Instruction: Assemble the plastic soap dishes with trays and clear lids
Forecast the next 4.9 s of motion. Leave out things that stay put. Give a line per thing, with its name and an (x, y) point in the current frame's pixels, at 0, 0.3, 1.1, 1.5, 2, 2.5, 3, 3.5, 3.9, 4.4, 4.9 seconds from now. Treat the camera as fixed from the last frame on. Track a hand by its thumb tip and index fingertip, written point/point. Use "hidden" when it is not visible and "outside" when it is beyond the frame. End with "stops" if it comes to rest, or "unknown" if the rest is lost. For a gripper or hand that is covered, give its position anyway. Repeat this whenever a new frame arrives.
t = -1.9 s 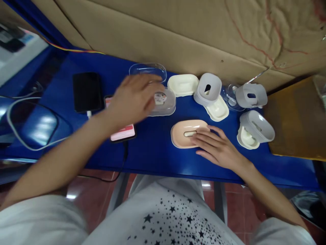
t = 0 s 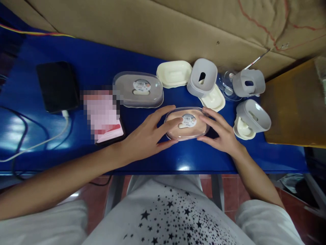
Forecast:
peach slotted soap dish: (186, 125) (186, 125) (180, 121) (173, 111) (172, 111) (164, 99) (161, 97) stops
clear lid with sticker: (186, 122) (186, 123) (180, 119) (173, 109) (173, 109) (164, 96) (160, 94) stops
grey slotted soap dish: (254, 116) (254, 116) (254, 116) (257, 115) (260, 116) (254, 115) (211, 130) (225, 136) (192, 139) (185, 142) (186, 142)
cream plastic tray: (244, 129) (244, 129) (244, 129) (244, 128) (249, 129) (243, 128) (206, 149) (191, 141) (181, 150) hidden hidden
left hand: (173, 138)/(184, 120) (174, 138)/(183, 128) (170, 132)/(174, 122) (166, 123)/(174, 108) (166, 124)/(178, 109) (158, 112)/(166, 93) (172, 142)/(189, 139) (174, 153)/(187, 154) (172, 147)/(188, 141) (171, 148)/(178, 144) (173, 154)/(177, 146)
right hand: (198, 138)/(201, 116) (197, 137)/(198, 116) (195, 134)/(196, 112) (234, 127)/(244, 111) (184, 125)/(177, 106) (245, 121)/(263, 102) (211, 146)/(209, 135) (217, 147)/(220, 137) (192, 155)/(188, 147) (195, 155)/(188, 144) (223, 107)/(222, 106)

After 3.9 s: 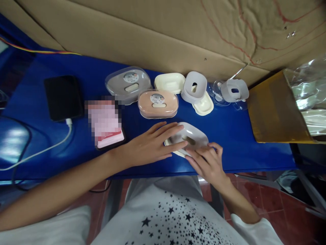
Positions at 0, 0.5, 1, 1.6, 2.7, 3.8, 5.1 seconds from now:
grey slotted soap dish: (187, 139) (182, 143) (182, 143) (184, 142) (183, 137) (171, 127) (159, 123)
clear lid with sticker: (219, 94) (219, 94) (218, 97) (200, 126) (183, 135) (171, 125) (159, 121)
grey slotted soap dish: (235, 91) (235, 91) (235, 91) (235, 91) (235, 91) (235, 91) (187, 145)
clear lid with sticker: hidden hidden hidden (220, 106) (220, 106) (220, 115) (215, 121)
left hand: (170, 149)/(185, 143) (169, 151)/(175, 147) (171, 156)/(175, 148) (177, 151)/(185, 137) (171, 147)/(180, 132) (169, 137)/(168, 127) (174, 157)/(181, 156)
right hand: (189, 156)/(185, 147) (192, 156)/(185, 145) (214, 111)/(214, 111) (221, 113)/(213, 120) (189, 155)/(183, 138) (211, 126)/(211, 116) (225, 143)/(218, 140)

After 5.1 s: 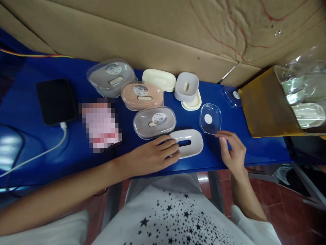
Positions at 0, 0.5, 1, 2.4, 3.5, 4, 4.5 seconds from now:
grey slotted soap dish: (184, 144) (183, 143) (177, 149) (187, 143) (190, 148) (187, 149) (186, 144)
cream plastic tray: (192, 100) (192, 100) (191, 104) (208, 145) hidden hidden hidden
clear lid with sticker: (210, 118) (214, 116) (228, 124) (228, 124) (228, 124) (228, 124) (220, 150)
grey slotted soap dish: (186, 86) (186, 86) (197, 95) (209, 93) stops
left hand: (172, 156)/(178, 155) (170, 154)/(177, 155) (169, 160)/(168, 157) (180, 157)/(181, 152) (174, 156)/(179, 157) (172, 158)/(176, 159) (175, 161)/(192, 165)
right hand: (221, 139)/(214, 137) (215, 117)/(216, 104) (203, 109)/(200, 102) (205, 161)/(213, 149) (200, 166)/(197, 160) (201, 164)/(196, 157) (236, 144)/(221, 139)

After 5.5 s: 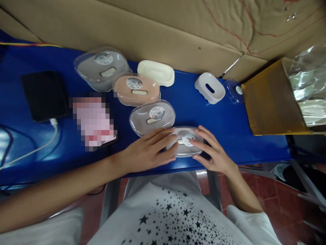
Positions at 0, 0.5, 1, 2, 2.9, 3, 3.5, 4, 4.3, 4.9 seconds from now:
grey slotted soap dish: (183, 142) (202, 129) (195, 101) stops
clear lid with sticker: (184, 141) (203, 127) (196, 99) stops
grey slotted soap dish: (210, 88) (210, 88) (222, 95) (185, 151) (189, 142) (186, 142) (186, 143) (183, 142) (186, 143) (201, 139)
clear lid with sticker: (235, 91) (235, 91) (235, 91) (235, 91) (235, 91) (235, 91) (235, 91) (230, 113) (189, 142) (202, 137)
left hand: (175, 155)/(177, 146) (168, 152)/(182, 151) (165, 150)/(179, 150) (171, 162)/(176, 156) (174, 158)/(180, 152) (174, 158)/(179, 153) (173, 157)/(178, 151) (170, 152)/(176, 150) (173, 152)/(182, 138) (171, 152)/(179, 144)
right hand: (194, 156)/(191, 142) (206, 144)/(210, 129) (222, 111)/(225, 105) (170, 81)/(171, 83) (204, 156)/(208, 146) (202, 156)/(211, 141) (215, 138)/(215, 122) (225, 125)/(234, 112) (200, 159)/(199, 147) (206, 153)/(206, 141)

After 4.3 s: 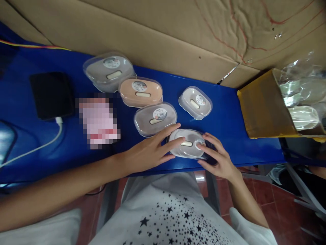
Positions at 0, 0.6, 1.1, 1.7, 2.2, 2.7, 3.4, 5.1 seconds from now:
peach slotted soap dish: (141, 93) (141, 93) (141, 93) (141, 93) (141, 93) (141, 93) (144, 90) (172, 127)
clear lid with sticker: (141, 91) (141, 91) (141, 91) (141, 91) (141, 91) (141, 91) (144, 87) (177, 107)
grey slotted soap dish: (155, 120) (155, 120) (160, 121) (169, 131) (174, 131) (167, 117) (202, 101) (202, 101)
cream plastic tray: hidden hidden hidden hidden (179, 147) (179, 147) (190, 122) (208, 115)
clear lid with sticker: (156, 118) (156, 118) (160, 118) (189, 88) stops
grey slotted soap dish: (195, 103) (195, 103) (195, 103) (197, 114) (200, 107) (214, 86) stops
cream plastic tray: hidden hidden hidden hidden (193, 120) (194, 120) (226, 123) (226, 123)
grey slotted soap dish: (187, 144) (201, 140) (232, 106) (234, 104) stops
clear lid with sticker: (190, 142) (202, 139) (234, 105) stops
left hand: (174, 153)/(184, 139) (172, 151)/(180, 144) (164, 133)/(168, 121) (170, 143)/(174, 138) (173, 145)/(178, 140) (160, 131)/(169, 131) (145, 107)/(149, 90) (155, 139)/(175, 139)
right hand: (199, 160)/(199, 147) (205, 154)/(206, 142) (205, 118)/(209, 98) (204, 111)/(198, 105) (207, 112)/(202, 106) (195, 120)/(190, 114) (183, 132)/(179, 120) unknown

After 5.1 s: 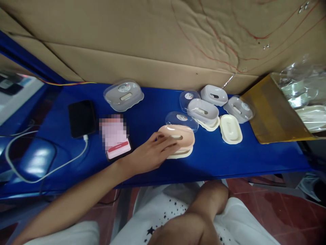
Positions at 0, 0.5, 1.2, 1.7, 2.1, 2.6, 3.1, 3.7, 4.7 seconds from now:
peach slotted soap dish: (176, 137) (169, 123) (169, 114) stops
cream plastic tray: (178, 152) (178, 152) (178, 152) (178, 152) (178, 152) (178, 152) (178, 152) (178, 152) (173, 146)
clear lid with sticker: (182, 121) (182, 121) (182, 121) (182, 121) (182, 121) (180, 115) (181, 115) (181, 115) (185, 103)
grey slotted soap dish: (124, 96) (124, 96) (124, 96) (124, 96) (149, 106) (154, 104) (142, 98) (139, 95) (138, 109)
clear lid with sticker: (123, 93) (123, 93) (127, 92) (132, 93) (116, 91) stops
left hand: (161, 150)/(180, 148) (161, 135)/(170, 131) (132, 105)/(123, 85) (140, 99)/(136, 93) (151, 114)/(150, 107) (154, 114)/(156, 108) (145, 107)/(146, 101) (126, 98)/(129, 97) (166, 151)/(167, 136)

